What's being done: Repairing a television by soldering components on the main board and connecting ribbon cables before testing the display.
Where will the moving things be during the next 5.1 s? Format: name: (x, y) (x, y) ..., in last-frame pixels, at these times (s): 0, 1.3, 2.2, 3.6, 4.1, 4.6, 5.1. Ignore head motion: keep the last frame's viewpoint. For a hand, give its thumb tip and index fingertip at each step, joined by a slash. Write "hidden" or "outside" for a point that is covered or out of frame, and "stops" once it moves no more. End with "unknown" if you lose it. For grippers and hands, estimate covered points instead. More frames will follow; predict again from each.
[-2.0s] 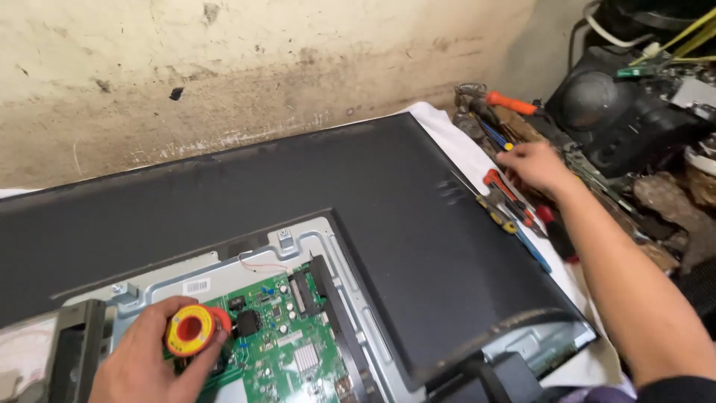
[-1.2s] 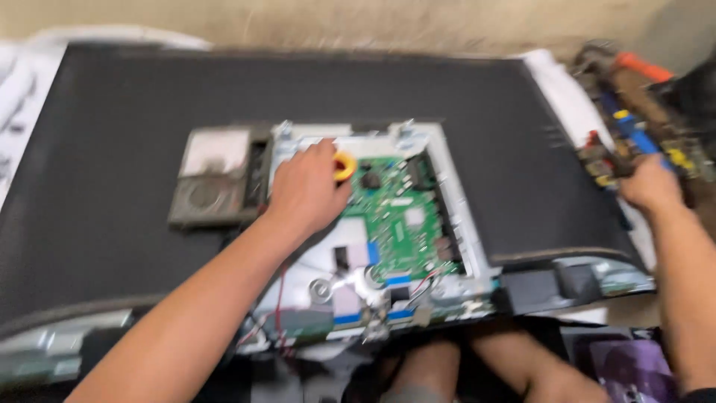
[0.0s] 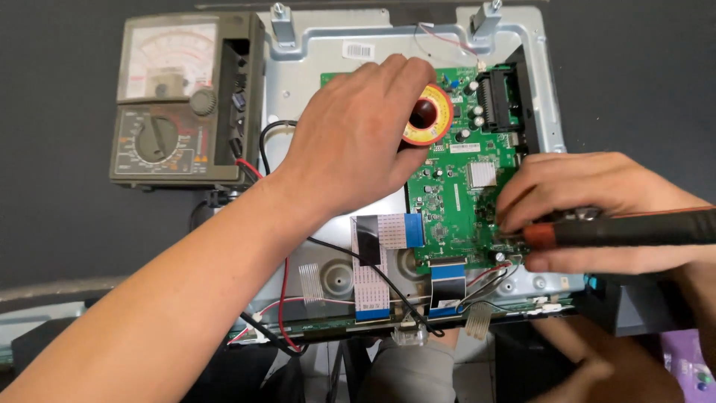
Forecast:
yellow and red solder spool: (424, 114) (432, 122) stops
red and black utility knife: (626, 231) (591, 251) (581, 246) (579, 244) (579, 246) (581, 244) (587, 248)
left hand: (420, 148)/(422, 89) (430, 156)/(434, 96) (429, 151)/(437, 88) (430, 153)/(439, 92) (429, 158)/(439, 93) stops
right hand: (526, 266)/(508, 237) (517, 253)/(499, 245) (514, 238)/(502, 242) (513, 240)/(499, 244) (508, 238)/(500, 241) (513, 243)/(500, 242) (513, 244)/(495, 240)

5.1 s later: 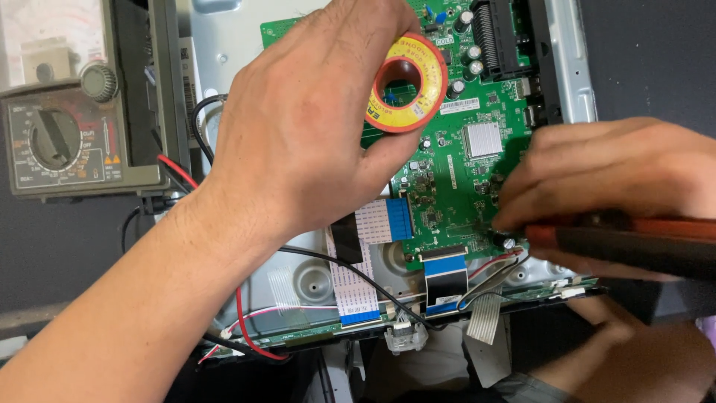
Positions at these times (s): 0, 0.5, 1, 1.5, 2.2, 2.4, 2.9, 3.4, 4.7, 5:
yellow and red solder spool: (404, 83) (403, 84) (407, 82) (406, 81) (419, 111) (432, 140) (461, 132) (461, 150) (447, 133) (446, 132)
red and black utility knife: (626, 244) (621, 250) (616, 244) (614, 254) (705, 53) outside outside outside outside (688, 237)
left hand: (404, 125)/(403, 39) (404, 123)/(405, 40) (403, 126)/(400, 34) (416, 113)/(398, 41) (414, 153)/(431, 63) (416, 181)/(444, 94) (478, 224)/(500, 61) (455, 196)/(494, 69) (424, 172)/(459, 80) (424, 165)/(457, 80)
right hand: (520, 240)/(496, 231) (506, 241)/(492, 232) (509, 240)/(493, 236) (502, 249)/(484, 241) (649, 112)/(609, 35) outside (610, 190)/(589, 115) (615, 156)/(607, 67) (526, 265)/(501, 230) (523, 254)/(501, 223)

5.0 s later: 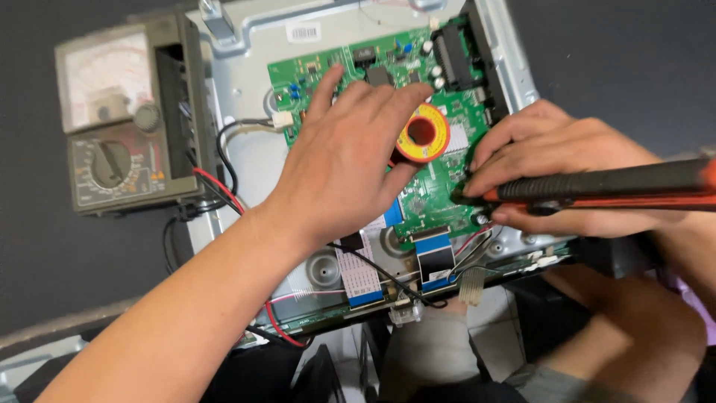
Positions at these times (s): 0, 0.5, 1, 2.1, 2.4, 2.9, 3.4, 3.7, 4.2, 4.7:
red and black utility knife: (604, 189) (563, 193) (561, 193) (557, 193) (553, 202) (548, 193) (549, 201) (549, 196) (548, 193) (549, 200)

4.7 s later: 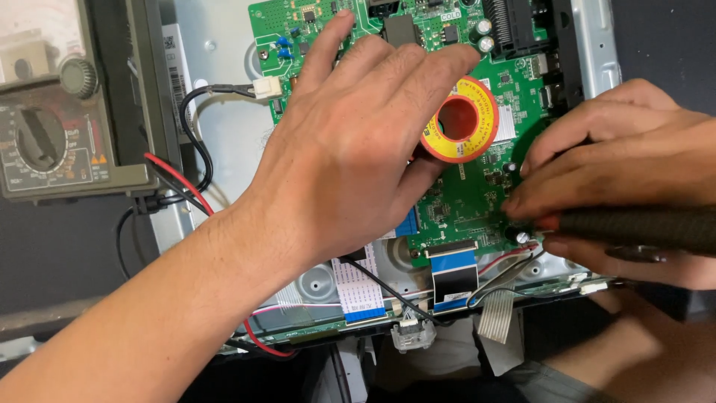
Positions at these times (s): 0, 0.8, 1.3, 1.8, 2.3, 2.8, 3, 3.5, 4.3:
right hand: (541, 240)/(507, 216) (536, 240)/(506, 219) (533, 239)/(506, 214) (534, 232)/(505, 206) (540, 243)/(504, 216) (528, 237)/(500, 200) (531, 243)/(501, 208) (533, 250)/(495, 220) (528, 251)/(494, 222)

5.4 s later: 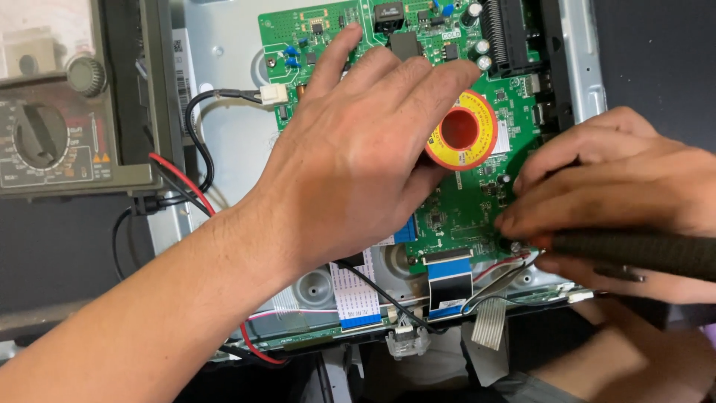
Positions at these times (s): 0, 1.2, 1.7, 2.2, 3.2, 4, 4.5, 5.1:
yellow and red solder spool: (461, 130) (462, 149) (464, 149) (458, 140) (468, 138) (382, 92) (314, 170) outside
red and black utility knife: (631, 252) (639, 246) (630, 242) (668, 265) (640, 269) outside outside outside
left hand: (436, 159)/(464, 72) (431, 179)/(469, 87) (435, 173)/(474, 83) (444, 174)/(475, 84) (442, 169)/(470, 83) (413, 165)/(533, 39) (421, 288)/(416, 118) outside
right hand: (536, 263)/(506, 235) (538, 258)/(508, 230) (527, 258)/(501, 238) (539, 276)/(506, 244) (528, 282)/(489, 242) outside outside outside

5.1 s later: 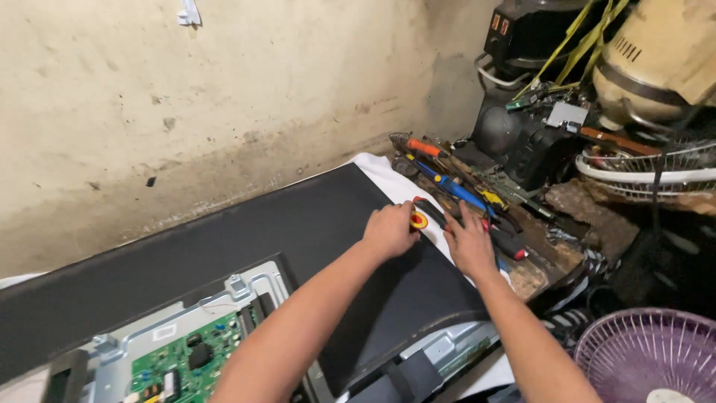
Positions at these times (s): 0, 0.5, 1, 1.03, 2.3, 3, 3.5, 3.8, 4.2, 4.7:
left hand: (417, 237)/(410, 212) (427, 236)/(414, 187) outside outside outside outside outside outside outside outside

